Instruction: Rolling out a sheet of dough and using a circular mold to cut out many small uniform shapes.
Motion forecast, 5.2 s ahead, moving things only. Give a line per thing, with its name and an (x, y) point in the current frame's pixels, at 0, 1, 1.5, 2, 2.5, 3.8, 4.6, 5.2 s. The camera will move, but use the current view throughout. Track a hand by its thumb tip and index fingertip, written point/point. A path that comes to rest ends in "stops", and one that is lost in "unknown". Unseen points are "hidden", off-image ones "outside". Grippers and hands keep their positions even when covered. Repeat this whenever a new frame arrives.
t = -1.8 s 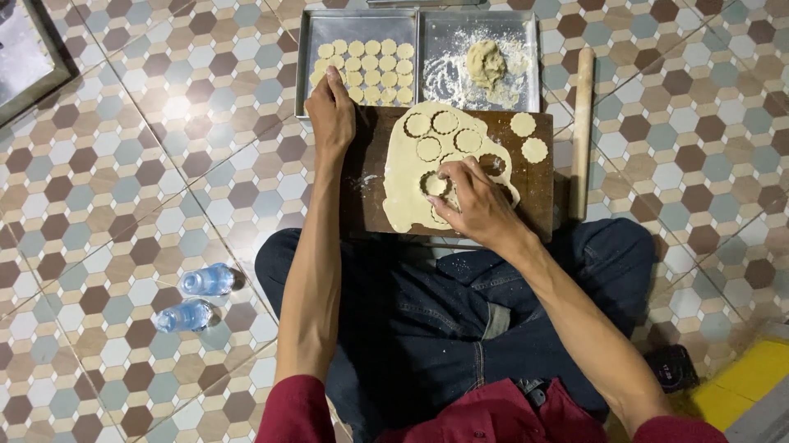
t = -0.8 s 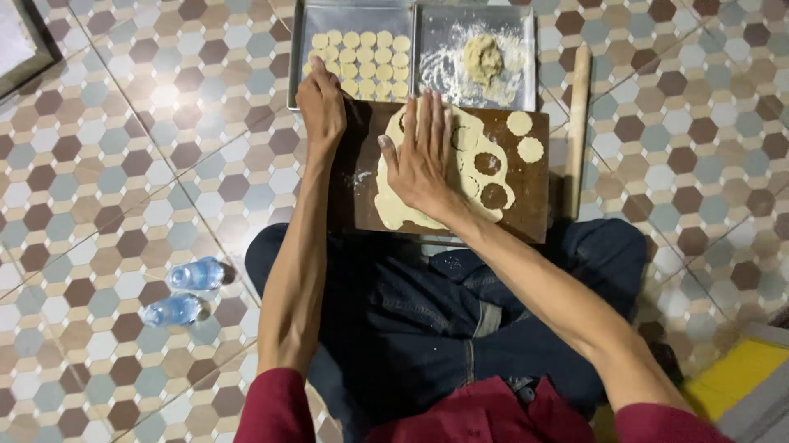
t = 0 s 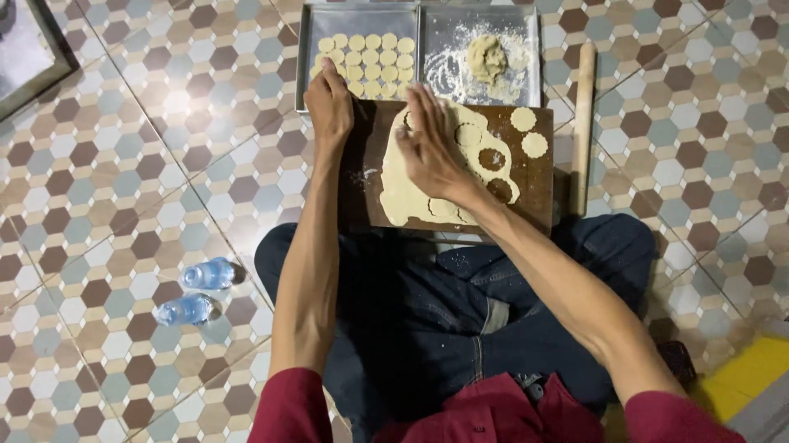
fluted round metal cutter: hidden (434, 179) (441, 175) (410, 158) (405, 159) hidden (407, 161) (409, 161)
left hand: (327, 59)/(346, 93) (326, 59)/(348, 94) (328, 58)/(349, 93) (325, 60)/(347, 94) (324, 61)/(346, 95) (308, 66)/(345, 94) (321, 62)/(345, 97) (322, 61)/(344, 99)
right hand: (402, 130)/(411, 87) (432, 189)/(437, 176) (438, 187)/(434, 175) (410, 169)/(418, 139) (406, 141)/(412, 119) (356, 136)/(369, 86) (398, 174)/(412, 159) (410, 169)/(411, 156)

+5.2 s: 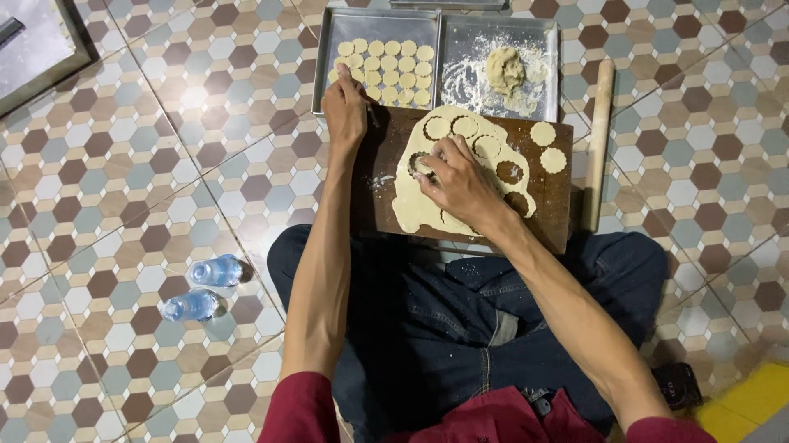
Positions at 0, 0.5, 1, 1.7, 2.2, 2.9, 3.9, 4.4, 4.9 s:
fluted round metal cutter: (422, 166) (432, 176) (416, 194) hidden hidden hidden (411, 190) (431, 183) (648, 147)
left hand: (342, 64)/(361, 103) (343, 65)/(361, 103) (342, 65)/(364, 100) (322, 75)/(354, 94) (317, 82)/(348, 94) (315, 80)/(346, 93) (323, 73)/(355, 95) (328, 70)/(356, 97) (404, 187)/(405, 157)
right hand: (423, 174)/(424, 162) (423, 181)/(427, 171) (414, 207)/(420, 181) (353, 187)/(370, 132) (355, 198)/(354, 140) (351, 190)/(357, 130) (409, 201)/(413, 192) (428, 190)/(427, 174) (628, 151)/(647, 139)

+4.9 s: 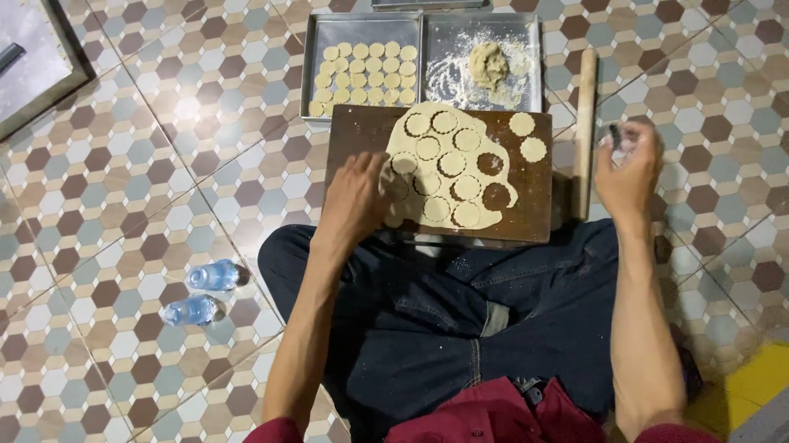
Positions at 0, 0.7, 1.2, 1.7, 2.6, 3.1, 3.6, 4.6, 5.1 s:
scalloped dough round: (521, 124) (521, 124) (521, 124) (521, 124) (517, 124) (497, 118) (405, 5) (385, 41) (385, 41)
scalloped dough round: (533, 149) (533, 149) (533, 149) (529, 148) (510, 153) stops
scalloped dough round: hidden hidden hidden hidden hidden hidden hidden outside (361, 27)
left hand: (386, 188)/(385, 159) (393, 196)/(398, 160) (395, 195)/(399, 172) (400, 192)/(405, 180) (416, 143)/(414, 117) (414, 135)/(415, 125) (401, 116)/(398, 108) (391, 104)/(389, 101) (403, 131)/(397, 126)
right hand: (601, 143)/(618, 131) (539, 180)/(548, 173) (563, 145)/(568, 136) (528, 155)/(537, 142) (518, 129)/(521, 117) (503, 114)/(500, 99) (412, 22)/(425, 26) (394, 5)/(393, 1) (468, 82)/(467, 80)

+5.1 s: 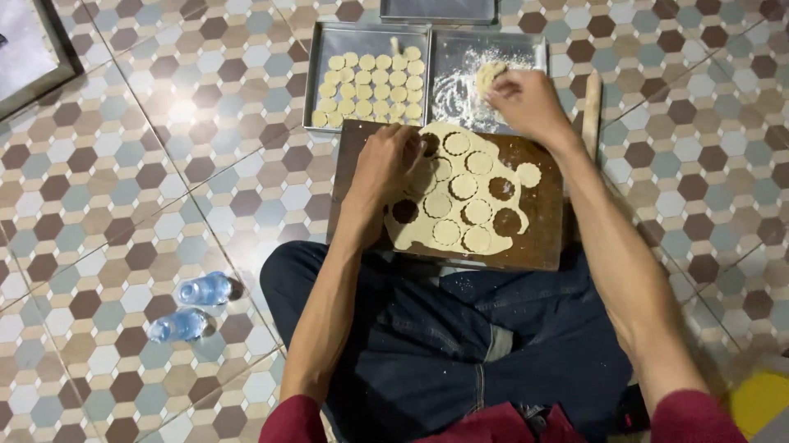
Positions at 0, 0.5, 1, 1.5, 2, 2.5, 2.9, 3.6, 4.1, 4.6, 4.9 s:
scalloped dough round: (528, 175) (528, 180) (518, 162) (361, 54) (370, 57) stops
scalloped dough round: (396, 47) (390, 62) (390, 62) (390, 62) (390, 62) (390, 62) (390, 62) hidden hidden hidden hidden
scalloped dough round: hidden hidden hidden hidden hidden hidden hidden hidden hidden (451, 160) (410, 109)
left hand: (422, 151)/(415, 145) (418, 161)/(417, 150) (415, 183)/(423, 170) (421, 184)/(420, 176) (417, 149)/(414, 145) (440, 170)/(434, 159) (438, 181)/(445, 164) (438, 166)/(443, 161) (441, 154)/(443, 148) (449, 161)/(442, 151) (378, 127)/(388, 131)
right hand: (489, 103)/(488, 101) (534, 184)/(533, 166) (521, 172)/(519, 158) (394, 73)/(401, 69) (427, 151)/(423, 145) (420, 80)/(424, 83) (487, 155)/(485, 141) (468, 196)/(465, 173) (475, 201)/(475, 180) (456, 170)/(455, 150) (411, 106)/(415, 99)

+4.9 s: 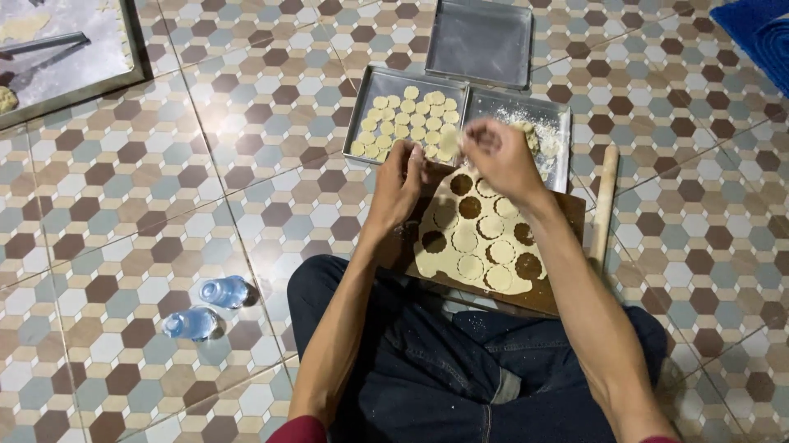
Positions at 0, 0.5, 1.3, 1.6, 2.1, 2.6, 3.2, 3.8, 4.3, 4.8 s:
scalloped dough round: hidden hidden hidden hidden hidden (479, 221) (472, 177) (443, 114) (375, 90) (375, 90)
left hand: (420, 153)/(426, 159) (437, 179)/(431, 183) (455, 211)/(457, 194) (458, 206)/(455, 195) (460, 207)/(459, 198) (480, 207)/(480, 231) (455, 168)/(467, 166) (443, 165)/(443, 177) (460, 180)/(451, 186) (451, 233)/(460, 222)
right hand: (453, 139)/(455, 134) (432, 127)/(437, 121) (488, 232)/(491, 217) (486, 234)/(490, 218) (492, 229)/(491, 220) (484, 224)/(479, 220) (471, 182)/(472, 174) (421, 122)/(439, 111) (521, 224)/(517, 214) (497, 253)/(506, 234)

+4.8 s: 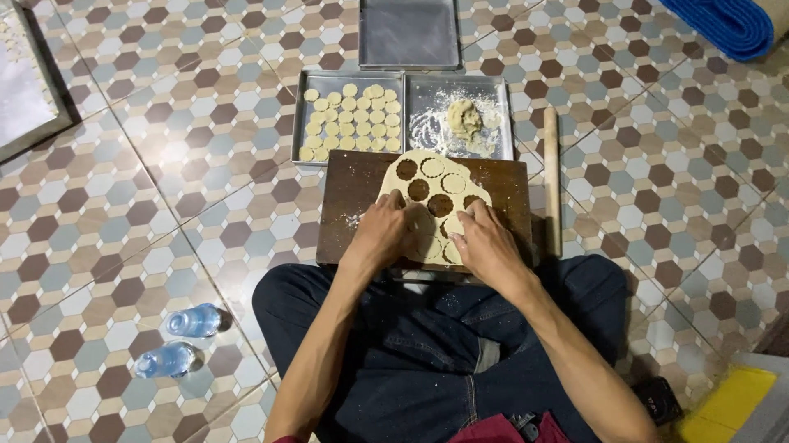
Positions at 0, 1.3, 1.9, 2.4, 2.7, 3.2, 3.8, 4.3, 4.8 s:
rolled dough sheet: (434, 208) (434, 208) (434, 208) (434, 208) (434, 208) (434, 208) (429, 220) stops
scalloped dough round: hidden hidden hidden hidden hidden hidden (410, 212) (346, 109) hidden
left hand: (408, 225)/(415, 213) (389, 210)/(391, 200) (377, 201)/(385, 194) (388, 206)/(383, 182) (389, 210)/(372, 205) (388, 208)/(379, 208) (388, 197)/(388, 198) (391, 200)/(382, 202) (392, 202)/(383, 202)
right hand: (455, 236)/(461, 217) (349, 107)/(359, 113) (430, 194)/(423, 187) (412, 221)/(405, 202) (412, 223)/(406, 204) (411, 225)/(409, 202) (413, 224)/(414, 212) (346, 109)/(346, 110) (406, 154)/(411, 151)

